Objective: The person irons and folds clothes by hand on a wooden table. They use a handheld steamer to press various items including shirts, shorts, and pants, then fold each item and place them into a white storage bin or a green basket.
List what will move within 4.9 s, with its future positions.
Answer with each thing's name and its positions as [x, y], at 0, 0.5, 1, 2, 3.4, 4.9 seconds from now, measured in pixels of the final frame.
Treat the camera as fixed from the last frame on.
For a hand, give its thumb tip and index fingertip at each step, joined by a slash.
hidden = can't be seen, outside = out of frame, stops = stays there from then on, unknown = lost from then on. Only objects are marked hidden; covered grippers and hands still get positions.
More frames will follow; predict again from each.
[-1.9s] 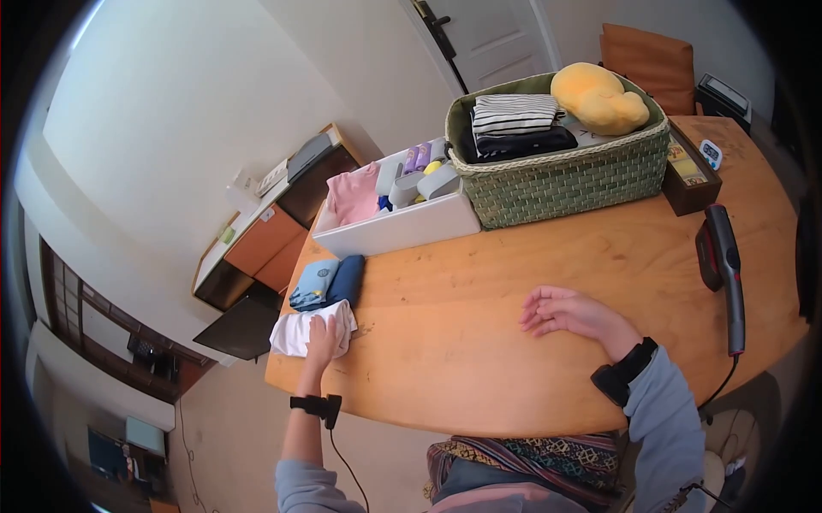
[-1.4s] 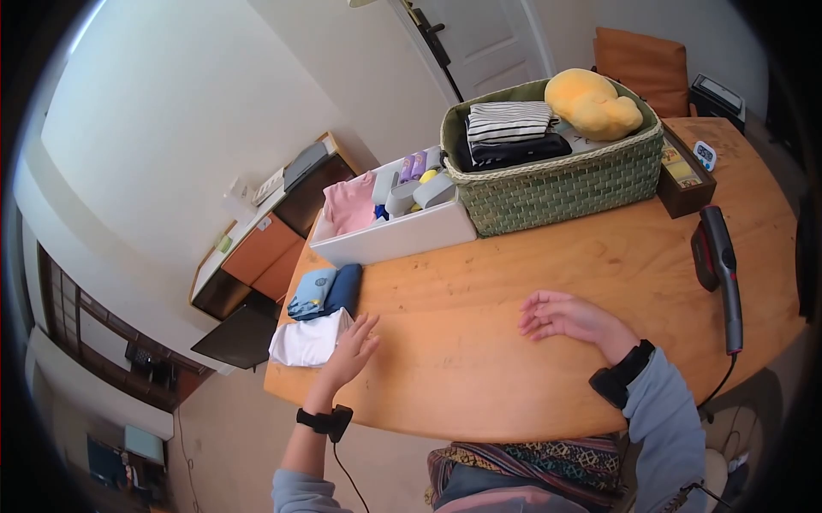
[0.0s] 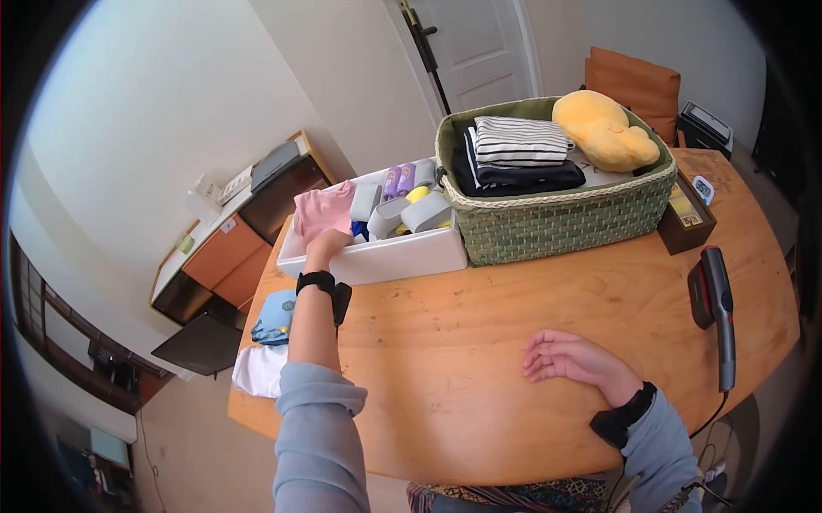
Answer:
pink shorts: [324, 212] [323, 212] [324, 212] [328, 204] [538, 345] [546, 346]
left hand: [343, 225]/[348, 199] [342, 218]/[343, 198] [346, 240]/[337, 227] [321, 218]/[320, 220] [426, 303]/[440, 293] [441, 354]/[447, 317]
right hand: [541, 348]/[529, 350] [542, 348]/[530, 349] [542, 349]/[531, 350] [544, 349]/[532, 350] [569, 309]/[545, 302] [661, 239]/[660, 221]

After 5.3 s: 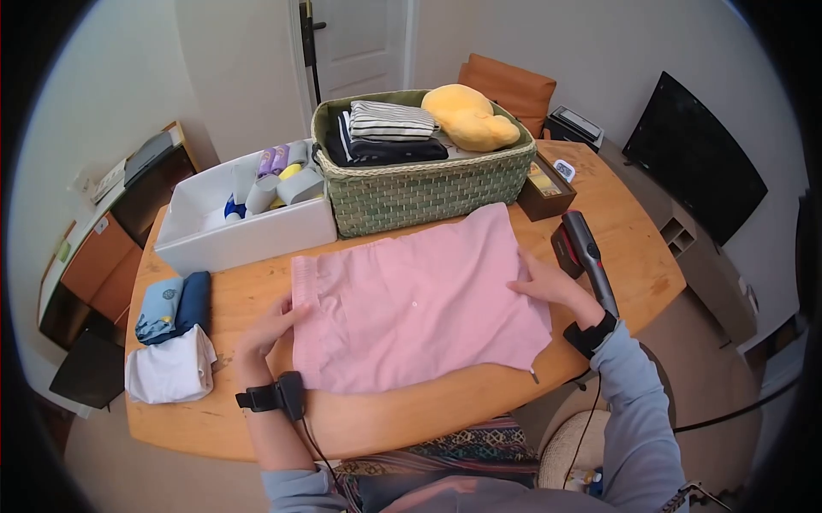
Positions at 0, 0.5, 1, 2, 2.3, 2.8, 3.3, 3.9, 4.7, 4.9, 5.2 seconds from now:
pink shorts: [417, 303] [434, 302] [433, 307] [445, 300] [447, 298] [435, 311] [439, 311] [439, 317] [443, 297] [423, 306] [431, 304]
gray and red handheld steamer: [581, 251] [581, 251] [581, 253] [389, 294] [397, 294] [473, 267] [556, 253] [455, 292] [421, 312] [468, 298] [534, 279]
left hand: [315, 316]/[312, 298] [332, 310]/[314, 278] [326, 293]/[315, 269] [332, 286]/[335, 279] [346, 302]/[334, 280] [343, 298]/[335, 283] [340, 296]/[333, 284] [341, 296]/[334, 284] [341, 311]/[336, 288] stops
right hand: [511, 285]/[518, 247] [549, 278]/[545, 255] [587, 285]/[591, 281] [409, 337]/[405, 327] [413, 334]/[412, 333] [485, 301]/[479, 299] [557, 276]/[560, 279] [479, 345]/[470, 333] [438, 357]/[435, 348] [481, 338]/[477, 333] [541, 310]/[537, 309]

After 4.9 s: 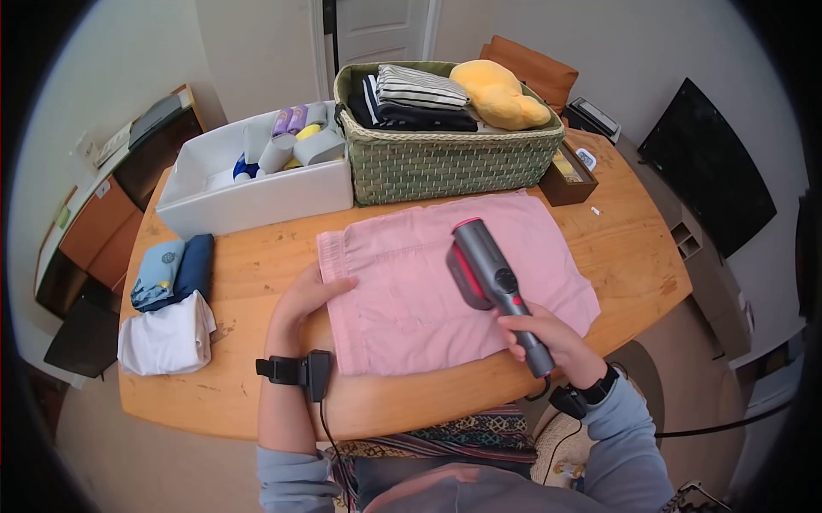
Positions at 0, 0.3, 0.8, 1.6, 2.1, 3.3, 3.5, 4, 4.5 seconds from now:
pink shorts: [443, 282] [451, 280] [456, 281] [459, 280] [464, 278] [455, 279] stops
gray and red handheld steamer: [493, 277] [559, 264] [570, 262] [423, 336] [447, 334] [599, 290] [566, 306] [541, 321] [617, 317]
left hand: [356, 281]/[350, 257] [356, 280]/[351, 257] [361, 281]/[357, 259] [361, 281]/[357, 257] [360, 299]/[360, 276] [348, 287]/[349, 273] stops
right hand: [505, 320]/[498, 314] [564, 297]/[557, 295] [574, 290]/[570, 287] [450, 392]/[439, 371] [472, 388]/[460, 372] [605, 328]/[597, 322] [580, 354]/[569, 343] [558, 369]/[549, 357] [620, 351]/[612, 346]

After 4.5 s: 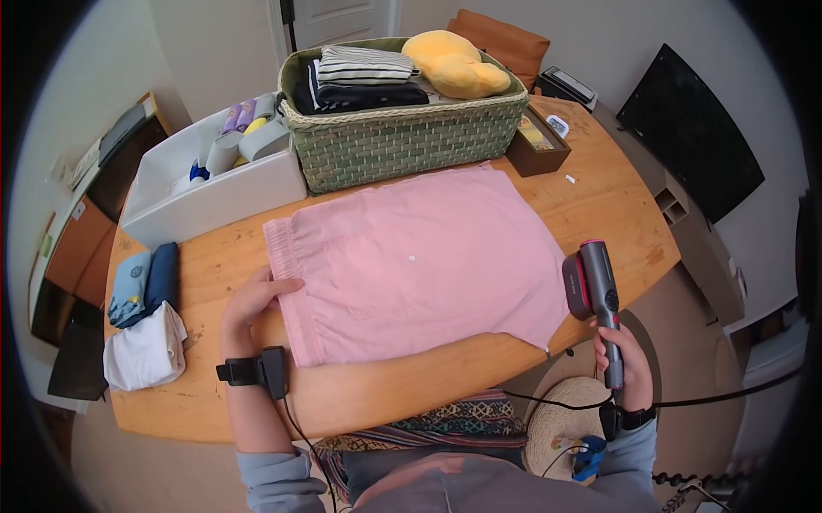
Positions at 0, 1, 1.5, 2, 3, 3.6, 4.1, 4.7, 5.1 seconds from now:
pink shorts: [417, 263] [414, 263] [415, 262] [419, 281] [418, 278] [421, 281] [421, 279] [427, 277] [411, 291]
gray and red handheld steamer: [597, 294] [614, 251] stops
left hand: [299, 282]/[303, 269] [300, 281]/[303, 268] [301, 281]/[303, 266] [300, 281]/[305, 268] [302, 280]/[306, 269] [301, 281]/[305, 269] [302, 279]/[305, 268] [328, 376]/[345, 338] [279, 353]/[292, 316]
right hand: [603, 330]/[595, 324] [617, 289]/[635, 265] [530, 345]/[520, 315] [570, 330]/[560, 322] [557, 268]/[564, 254] [564, 277]/[576, 278] [552, 324]/[545, 303] [554, 312]/[546, 297] [527, 349]/[523, 341]

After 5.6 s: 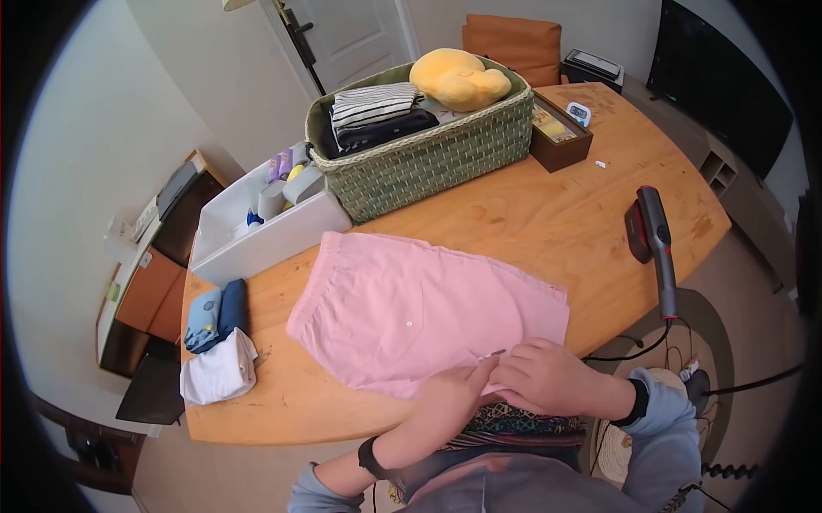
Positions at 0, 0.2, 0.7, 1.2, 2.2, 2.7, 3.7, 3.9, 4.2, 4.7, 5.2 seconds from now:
pink shorts: [424, 313] [415, 316] [402, 322] [373, 328] [427, 299] [431, 316] [445, 307] stops
left hand: [494, 397]/[495, 356] [464, 391]/[472, 365] [419, 385]/[419, 391] [319, 375]/[334, 361] [371, 330]/[359, 304] [381, 375]/[372, 352] [391, 371]/[354, 328] [402, 375]/[392, 332] [395, 376]/[398, 345] [397, 380]/[390, 338] [386, 378]/[379, 342]
right hand: [508, 398]/[497, 377] [512, 405]/[486, 357] [531, 367]/[502, 340] [460, 319]/[448, 279] [512, 309]/[530, 315] [519, 337]/[538, 340] [510, 328]/[507, 293] [499, 319]/[489, 279] [518, 316]/[495, 280] [520, 318]/[504, 282] [526, 319]/[512, 284]

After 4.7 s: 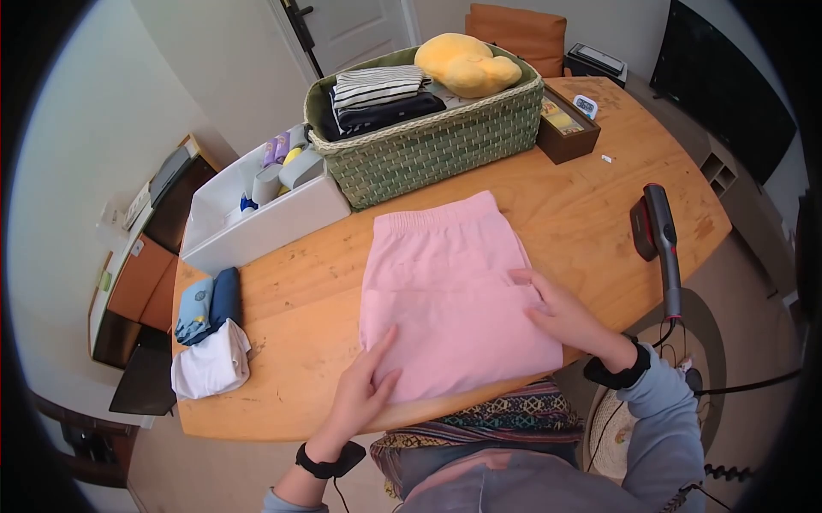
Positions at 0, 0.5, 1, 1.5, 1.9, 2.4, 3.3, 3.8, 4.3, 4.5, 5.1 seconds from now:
pink shorts: [455, 299] [453, 300] [453, 301] [456, 302] [456, 362] [451, 351] [452, 318] [464, 288] [459, 294] [458, 296] [436, 310]
gray and red handheld steamer: [659, 232] [659, 232] [659, 232] [659, 232] [659, 232] [659, 232] [659, 232] [659, 232] [653, 234] [648, 236] [423, 295]
left hand: [399, 376]/[392, 332] [387, 374]/[380, 336] [364, 366]/[387, 337] [376, 382]/[403, 351] [373, 375]/[379, 360] [381, 376]/[372, 341] [368, 323]/[377, 311] [388, 284]/[374, 259] [382, 276]/[381, 271] [382, 280]/[384, 275] [381, 284]/[389, 290]
right hand: [527, 313]/[512, 275] [534, 314]/[519, 278] [556, 330]/[523, 312] [547, 337]/[524, 319] [540, 330]/[527, 332] [526, 327]/[532, 326] [526, 293]/[531, 277] [623, 248]/[630, 216] [662, 267]/[673, 250] [659, 258]/[660, 263] [503, 348]/[502, 327]

